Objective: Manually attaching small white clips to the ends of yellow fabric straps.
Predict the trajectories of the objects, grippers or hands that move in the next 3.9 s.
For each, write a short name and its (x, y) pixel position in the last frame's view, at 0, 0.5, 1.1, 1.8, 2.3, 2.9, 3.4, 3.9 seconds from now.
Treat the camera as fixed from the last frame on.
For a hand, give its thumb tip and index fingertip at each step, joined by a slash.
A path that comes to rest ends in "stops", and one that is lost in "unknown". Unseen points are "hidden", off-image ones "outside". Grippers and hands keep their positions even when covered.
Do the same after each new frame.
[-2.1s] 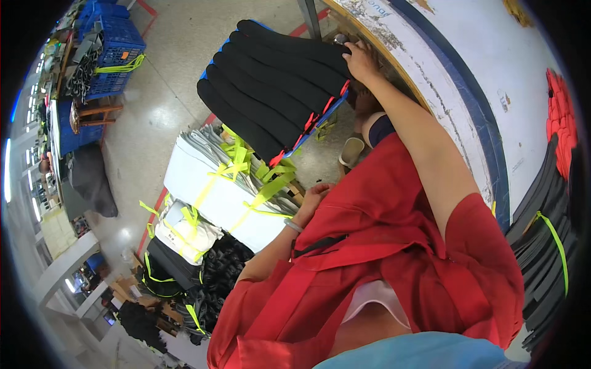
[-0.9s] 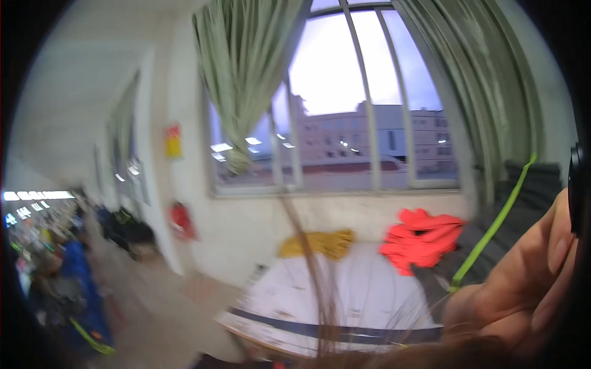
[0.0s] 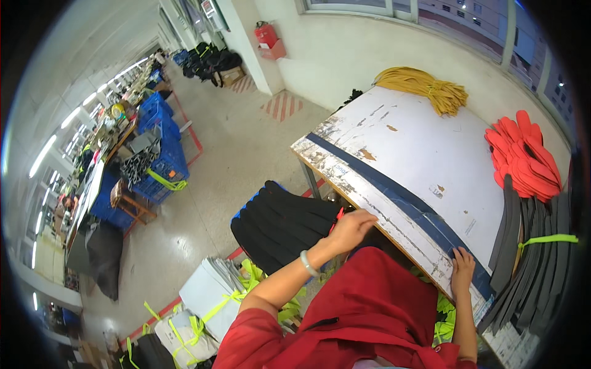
large bundle of yellow straps: (420, 89) (420, 89) (420, 89) (413, 91) (391, 128) (381, 152) (377, 168) (385, 115)
small bundle of yellow straps: hidden hidden hidden hidden (392, 109) (387, 127) (390, 141) (358, 94)
left hand: (372, 222)/(375, 218) (377, 194)/(379, 186) (368, 140)/(366, 130) (369, 141)/(368, 130) (387, 157)/(383, 146) (415, 160)/(420, 144) (419, 175)/(418, 162) (377, 80)/(367, 60)
right hand: (456, 263)/(456, 250) (481, 247)/(482, 237) (443, 124)/(447, 111) (426, 100)/(430, 83) (408, 159)/(421, 136) (403, 210)/(405, 180) (414, 183)/(410, 182) (382, 97)/(385, 79)

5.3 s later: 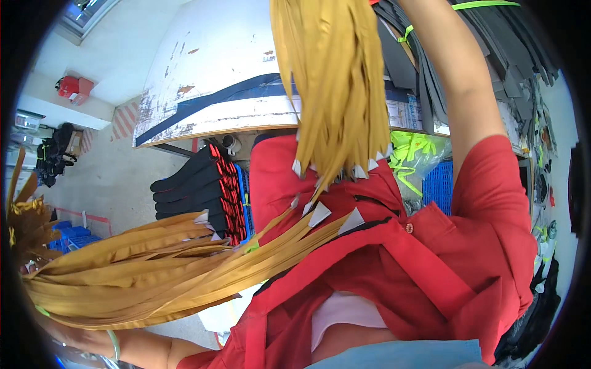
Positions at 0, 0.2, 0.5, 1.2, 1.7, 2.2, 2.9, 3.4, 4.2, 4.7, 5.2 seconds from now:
large bundle of yellow straps: (331, 74) (299, 71) (287, 55) (270, 51) (270, 51) (270, 51) (270, 51) (290, 57) (299, 74) (294, 81) (295, 61)
small bundle of yellow straps: (139, 242) (149, 257) (136, 221) (119, 218) (106, 168) (155, 133) (185, 103) stops
long navy fabric strip: (249, 86) (249, 86) (249, 86) (211, 104) (204, 95) (209, 110) (235, 90) stops
right hand: outside outside outside (179, 135)/(171, 126) (168, 169)/(168, 180) (195, 93)/(186, 105) (251, 139)/(246, 135) (319, 97)/(321, 83) (375, 103)/(372, 93) (322, 104)/(320, 92) (277, 114)/(274, 106)

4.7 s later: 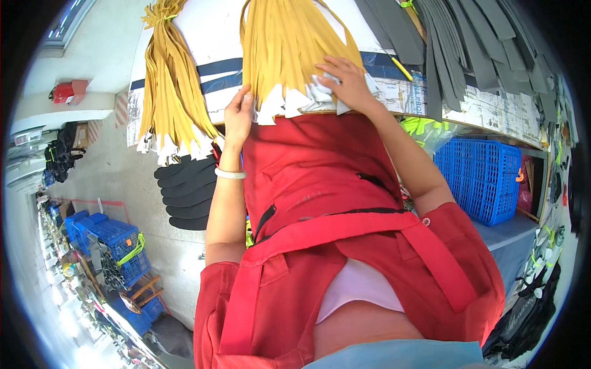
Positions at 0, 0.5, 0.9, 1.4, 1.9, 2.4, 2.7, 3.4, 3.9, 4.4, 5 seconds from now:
large bundle of yellow straps: (291, 51) (292, 26) stops
left hand: (249, 96)/(244, 86) (233, 104)/(235, 92) (242, 94)/(241, 77) (245, 79)/(240, 79) (239, 77)/(239, 68) (246, 81)/(241, 73) (241, 81)/(241, 78) (246, 113)/(244, 105) (241, 115)/(239, 110) (233, 96)/(233, 92) (266, 109)/(264, 101)
right hand: (322, 80)/(320, 64) (261, 101)/(258, 92) (253, 96)/(252, 88) (249, 81)/(253, 75) (245, 71)/(248, 70) (256, 71)/(254, 66) (254, 62)/(258, 72) (278, 90)/(282, 92) (248, 104)/(241, 97) (243, 104)/(242, 100) (273, 86)/(268, 84)

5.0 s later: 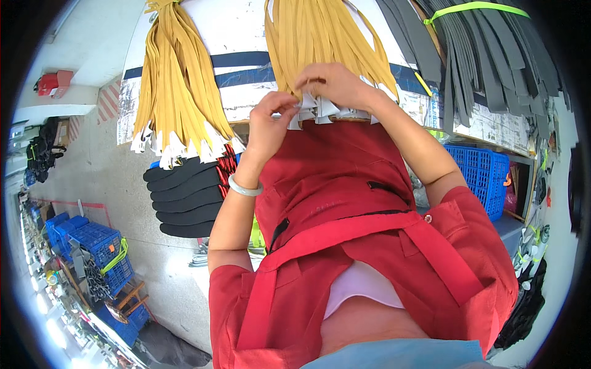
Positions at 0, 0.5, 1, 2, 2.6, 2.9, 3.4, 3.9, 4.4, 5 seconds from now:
left hand: (293, 110)/(293, 102) (295, 108)/(294, 99) (287, 96)/(286, 85) (181, 87)/(177, 83) (271, 113)/(279, 104) (276, 89)/(276, 84) (274, 83)/(275, 74) (285, 88)/(282, 76) (280, 76)/(277, 74) (270, 74)/(269, 70)
right hand: (306, 87)/(300, 84) (307, 103)/(307, 97) (295, 94)/(298, 88) (320, 62)/(324, 74) (318, 78)/(322, 81) (286, 82)/(279, 75) (279, 78)/(281, 78) (290, 83)/(288, 81) (291, 73)/(291, 71) (284, 65)/(286, 77)

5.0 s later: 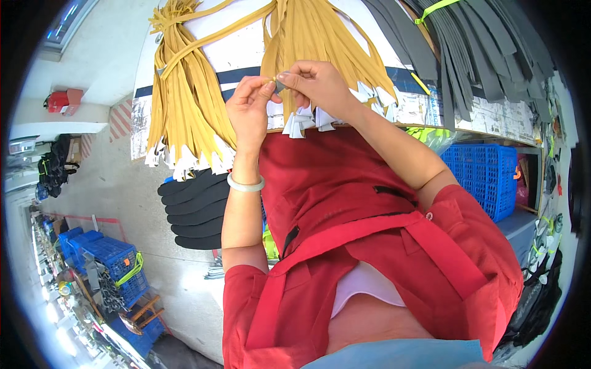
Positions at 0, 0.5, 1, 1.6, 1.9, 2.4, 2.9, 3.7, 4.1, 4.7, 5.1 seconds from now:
left hand: (272, 85)/(272, 82) (153, 109)/(154, 103) (324, 119)/(327, 109) (303, 106)/(301, 98) (292, 104)/(291, 99) (283, 96)/(284, 91) (295, 107)/(292, 96) (281, 92)/(277, 76) (287, 105)/(287, 104) (312, 116)/(316, 108) (319, 105)/(319, 97)
right hand: (284, 76)/(287, 86) (333, 77)/(339, 91) (345, 82)/(345, 82) (311, 96)/(305, 91) (308, 108)/(303, 99) (299, 101)/(300, 94) (301, 98)/(307, 95) (302, 89)/(301, 82) (311, 90)/(311, 100) (332, 115)/(336, 107) (331, 103)/(330, 97)

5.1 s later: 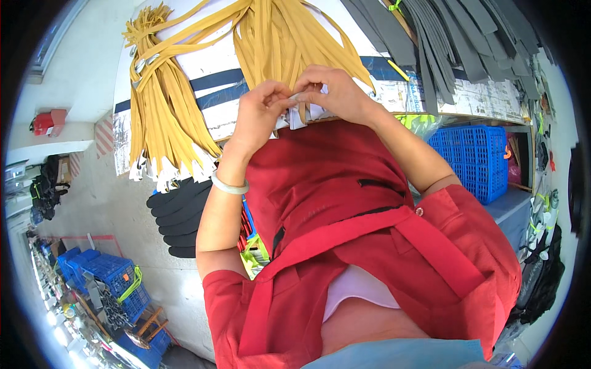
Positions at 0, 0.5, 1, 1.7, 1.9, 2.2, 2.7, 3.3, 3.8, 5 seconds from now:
left hand: (291, 103)/(290, 95) (278, 88)/(278, 80) (276, 87)/(276, 82) (264, 105)/(265, 94) (266, 88)/(262, 80) (256, 87)/(247, 83) (254, 94)/(255, 86) (156, 115)/(145, 111) (276, 117)/(280, 103) (281, 88)/(278, 82)
right hand: (303, 100)/(301, 94) (294, 88)/(284, 77) (289, 86)/(288, 80) (276, 100)/(269, 95) (271, 87)/(273, 82) (258, 83)/(261, 78) (270, 83)/(267, 80) (316, 73)/(320, 84) (302, 104)/(303, 102) (291, 88)/(289, 87)

